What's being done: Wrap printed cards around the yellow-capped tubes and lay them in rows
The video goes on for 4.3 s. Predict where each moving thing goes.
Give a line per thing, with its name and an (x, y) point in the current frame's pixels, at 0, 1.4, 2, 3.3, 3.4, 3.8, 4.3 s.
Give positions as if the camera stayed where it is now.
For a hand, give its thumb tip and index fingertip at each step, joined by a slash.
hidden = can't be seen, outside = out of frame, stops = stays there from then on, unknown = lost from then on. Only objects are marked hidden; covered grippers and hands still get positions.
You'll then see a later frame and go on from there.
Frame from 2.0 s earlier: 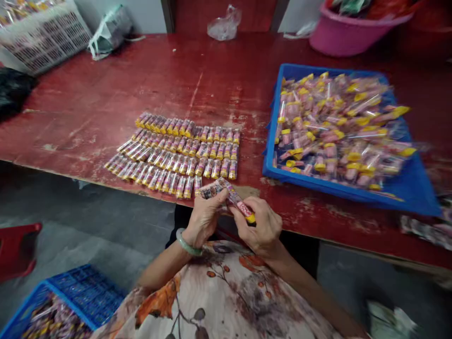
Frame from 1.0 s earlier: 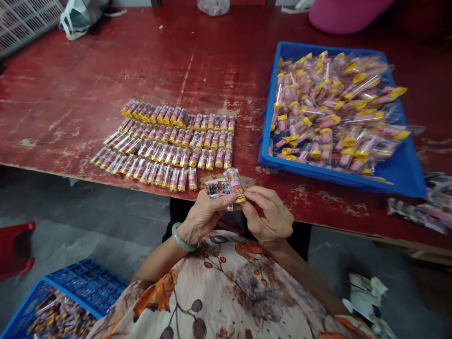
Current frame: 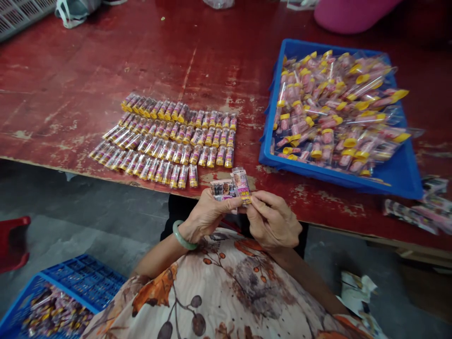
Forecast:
stack of printed cards: (223, 190) (185, 175) (212, 176) (218, 182) (217, 182) (218, 183) (214, 184)
yellow-capped pink tube: (242, 186) (186, 113) (191, 114) stops
yellow-capped pink tube: hidden hidden hidden (256, 194) (256, 198) (249, 197) (234, 185)
left hand: (246, 199)/(242, 191) (191, 166)/(193, 166) (228, 173)/(222, 170) (229, 172)/(225, 172) (227, 171)/(223, 172) (228, 173)/(224, 175) (230, 175)/(226, 174)
right hand: (250, 202)/(247, 199) (192, 100)/(198, 96) (284, 123)/(284, 111) (254, 199)/(254, 188) (254, 201)/(255, 190) (249, 201)/(251, 191) (243, 205)/(241, 189)

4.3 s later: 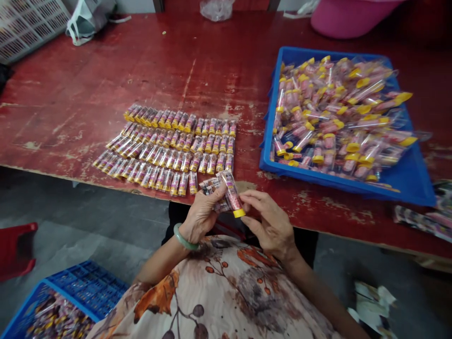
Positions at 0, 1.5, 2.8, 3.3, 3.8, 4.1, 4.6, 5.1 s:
stack of printed cards: (213, 192) (225, 195) (225, 201) (225, 200) (224, 200) (224, 202) (225, 205) (226, 206)
yellow-capped pink tube: (232, 194) (243, 193) (245, 196) (244, 195) (243, 194) (243, 196) (245, 202) (246, 203)
left hand: (228, 184)/(225, 182) (246, 198)/(241, 193) (246, 205)/(242, 200) (245, 203)/(243, 200) (243, 201)/(240, 198) (242, 204)/(241, 202) (246, 211)/(247, 204) (245, 211)/(245, 205)
right hand: (242, 214)/(239, 198) (252, 206)/(247, 206) (252, 214)/(250, 211) (251, 211)/(250, 211) (249, 211)/(249, 211) (249, 215)/(250, 209) (246, 219)/(256, 184) (245, 220)/(253, 192)

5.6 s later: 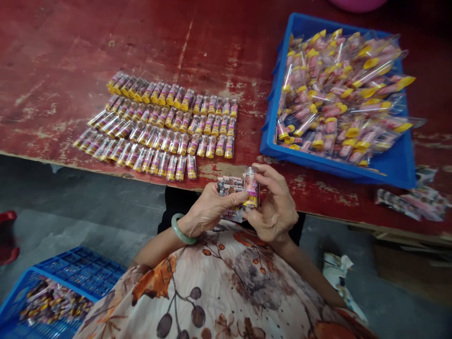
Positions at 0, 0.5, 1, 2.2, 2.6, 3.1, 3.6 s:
stack of printed cards: (230, 189) (230, 189) (233, 189) (247, 189) (245, 188) (240, 188) (235, 186)
yellow-capped pink tube: (251, 187) (251, 189) (254, 189) (271, 186) (267, 187) (263, 185) (261, 184)
left hand: (255, 193)/(251, 192) (255, 195)/(252, 193) (259, 197)/(254, 196) (273, 197)/(268, 195) (269, 197)/(265, 197) (264, 194)/(265, 192) (261, 195)/(259, 190)
right hand: (247, 205)/(257, 177) (245, 207)/(258, 180) (247, 209)/(260, 180) (261, 207)/(284, 177) (257, 207)/(277, 179) (265, 208)/(279, 171) (271, 177)/(271, 160)

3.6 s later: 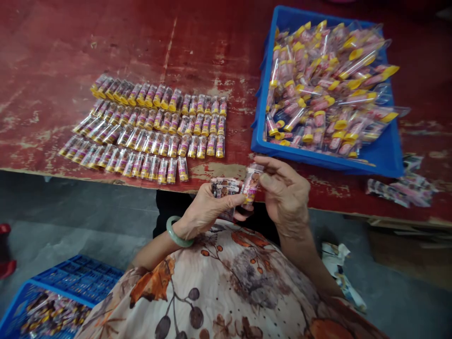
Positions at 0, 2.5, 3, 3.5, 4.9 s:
stack of printed cards: (225, 188) (156, 185) (159, 193) (177, 215) (189, 188)
yellow-capped pink tube: (251, 185) hidden hidden hidden (183, 104)
left hand: (250, 197)/(249, 190) (170, 190)/(174, 163) (176, 199)/(171, 162) (194, 213)/(191, 198) (201, 177)/(199, 177)

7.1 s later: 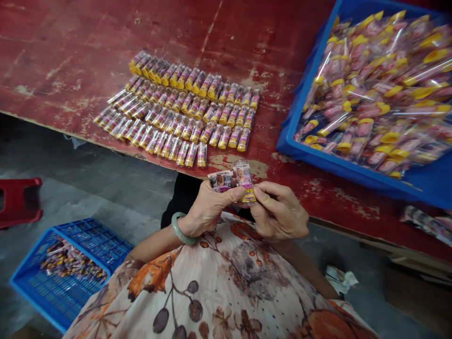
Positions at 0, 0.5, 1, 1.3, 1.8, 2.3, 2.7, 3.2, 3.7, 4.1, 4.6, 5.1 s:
stack of printed cards: (222, 181) (223, 181) (223, 181) (222, 180) (224, 182) (222, 181) (226, 185) (227, 185) (226, 185) (226, 187) (223, 188) (213, 177)
yellow-capped pink tube: (244, 182) (245, 182) (246, 183) (244, 184) (244, 184) (242, 184) (250, 187) (253, 190) (250, 192) (250, 191) (246, 191) (234, 179)
left hand: (248, 188)/(245, 181) (249, 186)/(245, 182) (249, 187)/(249, 180) (250, 188)/(249, 182) (249, 187)/(252, 182) (246, 183)/(247, 183) (247, 188)/(251, 187) (250, 191)/(252, 186) (249, 190)/(251, 184) (247, 195)/(250, 186) (244, 195)/(244, 189) (238, 186)/(235, 176)
right hand: (255, 198)/(250, 191) (254, 200)/(250, 192) (266, 191)/(263, 177) (260, 196)/(262, 178) (250, 198)/(255, 187) (245, 199)/(253, 186) (247, 204)/(267, 179) unknown

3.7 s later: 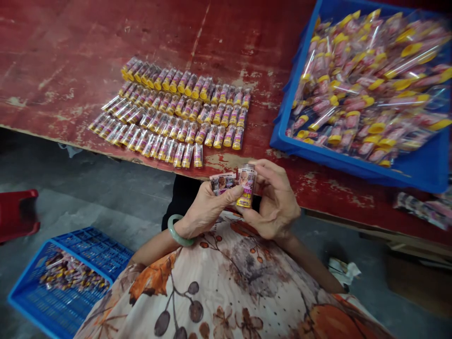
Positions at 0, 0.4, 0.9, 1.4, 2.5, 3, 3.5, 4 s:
stack of printed cards: (223, 184) (223, 185) (220, 186) (210, 176) (193, 170) (202, 180) (199, 166) (194, 158)
yellow-capped pink tube: (246, 187) (245, 187) (242, 187) (229, 176) (225, 143) (209, 88) stops
left hand: (245, 187)/(247, 181) (244, 192)/(247, 183) (241, 192)/(241, 186) (235, 183)/(231, 174) (217, 171)/(216, 163) (207, 172)/(215, 175) (210, 160)/(215, 163) (213, 159)/(215, 161)
right hand: (242, 203)/(255, 169) (244, 204)/(256, 169) (242, 202)/(252, 168) (243, 186)/(248, 153) (236, 134)/(239, 121) (207, 73)/(211, 83) (286, 108)/(297, 107) (298, 113)/(306, 109)

